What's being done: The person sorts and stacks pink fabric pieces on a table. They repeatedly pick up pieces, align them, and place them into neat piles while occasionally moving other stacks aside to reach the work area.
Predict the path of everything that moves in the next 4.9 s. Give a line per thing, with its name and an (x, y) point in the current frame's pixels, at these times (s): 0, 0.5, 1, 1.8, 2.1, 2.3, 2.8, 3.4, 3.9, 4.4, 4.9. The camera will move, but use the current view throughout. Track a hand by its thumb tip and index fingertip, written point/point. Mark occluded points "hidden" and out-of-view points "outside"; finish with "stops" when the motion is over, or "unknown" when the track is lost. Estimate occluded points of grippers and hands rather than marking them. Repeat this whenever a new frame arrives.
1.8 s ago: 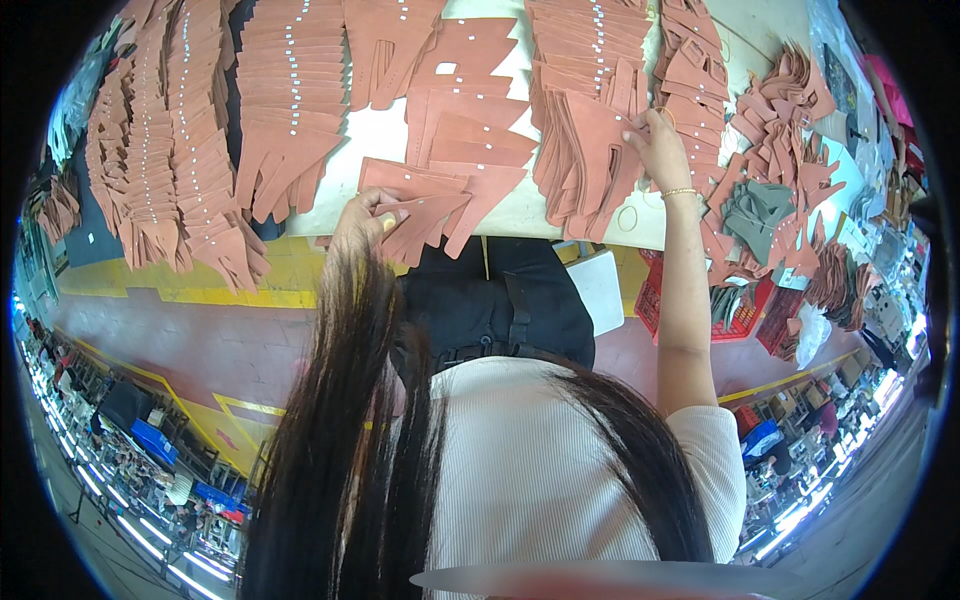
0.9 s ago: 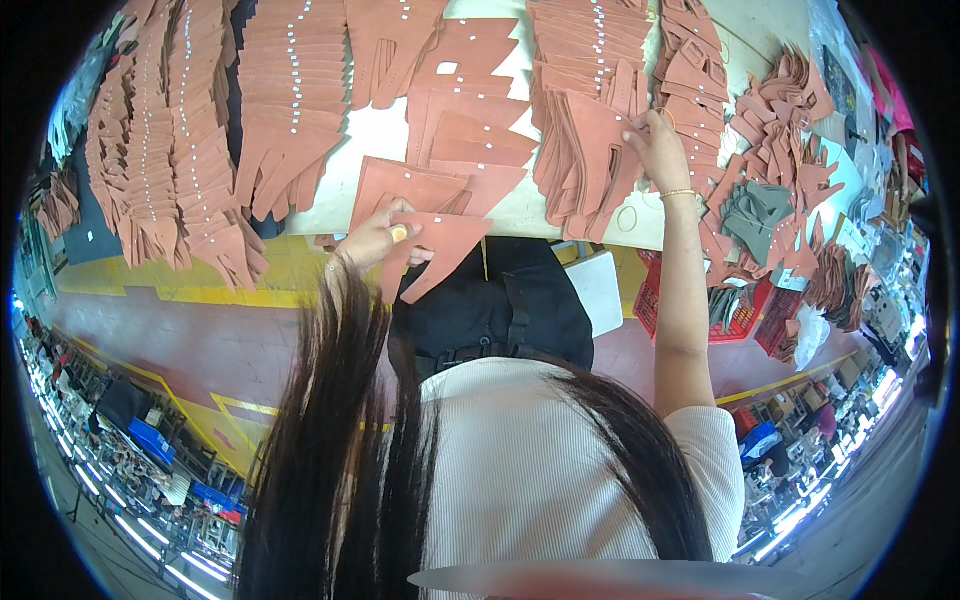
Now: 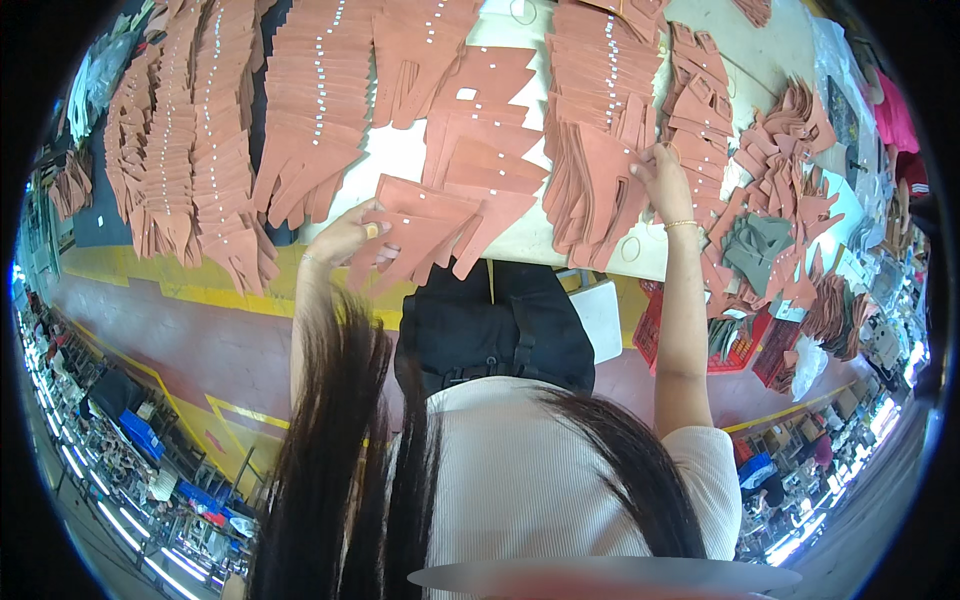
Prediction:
pink forked fabric piece: (408, 240) (395, 228) (405, 235) (409, 246) (417, 247) (420, 248) (412, 248) (416, 246) (421, 253) (433, 283) (473, 226)
pink slotted fabric piece: hidden hidden hidden hidden hidden hidden hidden (401, 207) (401, 207) (391, 232) (585, 159)
left hand: (389, 223)/(388, 221) (365, 208)/(368, 202) (391, 210)/(381, 198) (394, 231)/(385, 216) (395, 226)/(381, 214) (396, 231)/(383, 217) (390, 224)/(372, 212) (389, 241)/(378, 230) (387, 271)/(391, 259) (402, 304)/(408, 292) (458, 209)/(448, 193)
right hand: (633, 168)/(645, 158) (634, 168)/(646, 158) (635, 168)/(647, 158) (635, 167)/(648, 158) (636, 168)/(649, 158) (636, 167)/(649, 157) (638, 168)/(650, 158) (441, 186)/(436, 181) (437, 206)/(441, 188) (433, 220)/(427, 212) (625, 191)/(615, 167)

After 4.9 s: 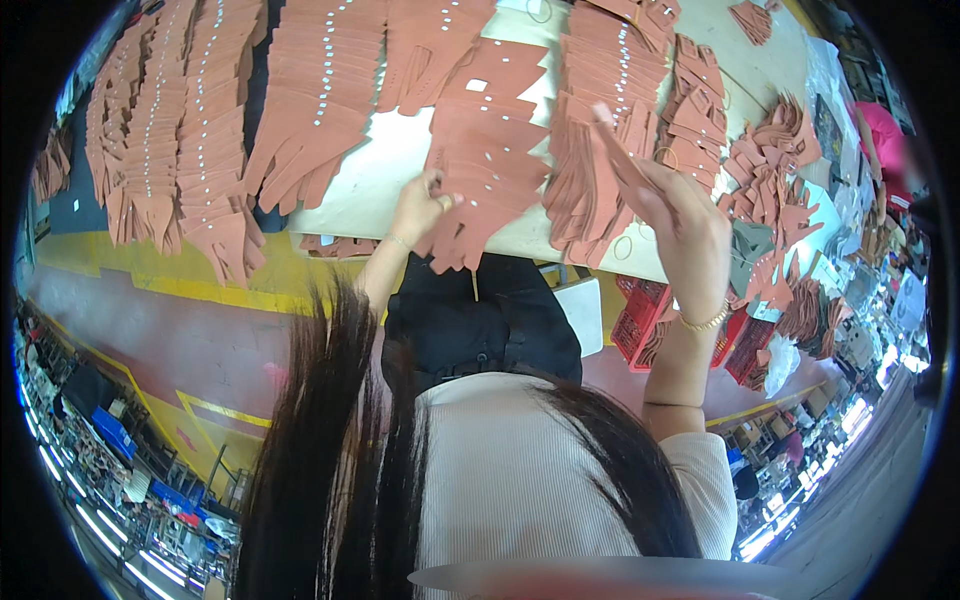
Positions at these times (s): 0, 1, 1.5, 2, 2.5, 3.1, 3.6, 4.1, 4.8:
pink slotted fabric piece: (624, 162) (549, 317) (432, 220) (443, 227) stops
pink pointed fabric piece: hidden hidden hidden (482, 165) (501, 164) (497, 109) (514, 149) (473, 156) (314, 205)
pink pointed fabric piece: (615, 169) (615, 169) (615, 169) (615, 169) (606, 171) (650, 254) (537, 201) (477, 199) (306, 216)
left hand: (456, 201)/(445, 185) (453, 201)/(445, 177) (410, 173)/(403, 168) (419, 170)/(409, 158) (454, 163)/(442, 162) (425, 64)/(445, 76) (459, 124)/(464, 148) (411, 149)/(424, 165) (296, 191)/(284, 192)
right hand: (643, 193)/(636, 171) (603, 324)/(592, 315) (464, 217)/(459, 204) (513, 181)/(512, 166) (631, 172)/(634, 153) (652, 254)/(664, 245) (587, 184)/(607, 177) (550, 161)/(570, 156) (348, 182)/(354, 172)

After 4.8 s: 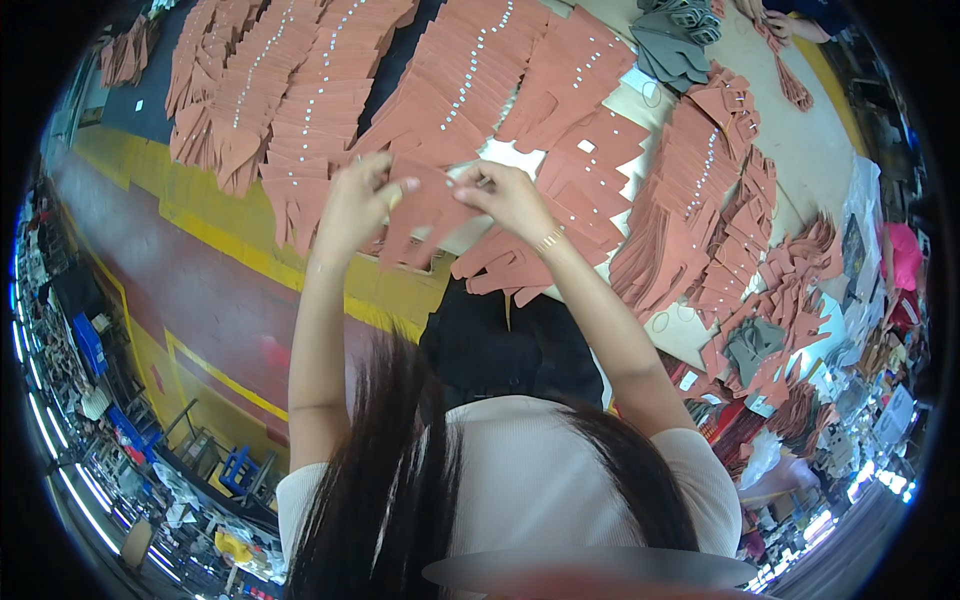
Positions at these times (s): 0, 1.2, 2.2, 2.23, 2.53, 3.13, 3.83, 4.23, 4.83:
pink pointed fabric piece: (418, 210) (420, 148) stops
left hand: (412, 183)/(396, 179) (473, 192)/(479, 163) (504, 217)/(504, 190) (504, 217)/(504, 191) (501, 222)/(497, 195) (496, 231)/(495, 205) (506, 234)/(500, 212) (500, 239)/(494, 229) (491, 242)/(485, 221)
right hand: (458, 193)/(464, 186) (681, 248)/(687, 232) (682, 264)/(691, 247) stops

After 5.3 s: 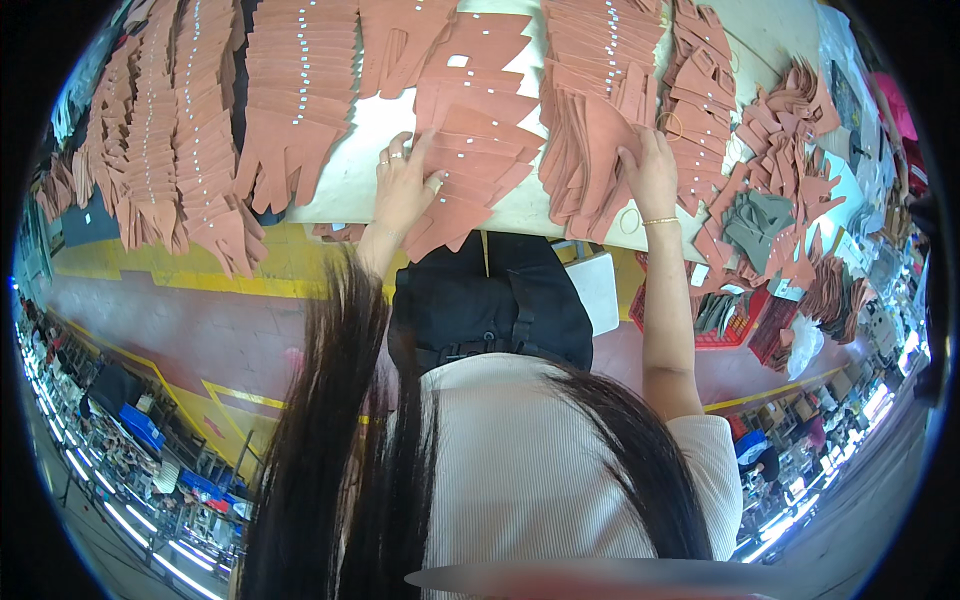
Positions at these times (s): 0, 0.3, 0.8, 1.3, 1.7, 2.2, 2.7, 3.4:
left hand: (435, 174)/(429, 131) (435, 170)/(436, 151) (423, 193)/(433, 183) (442, 186)/(443, 173) (473, 158)/(459, 137) (478, 149)/(465, 101) (477, 140)/(464, 85) (482, 127)/(446, 57)

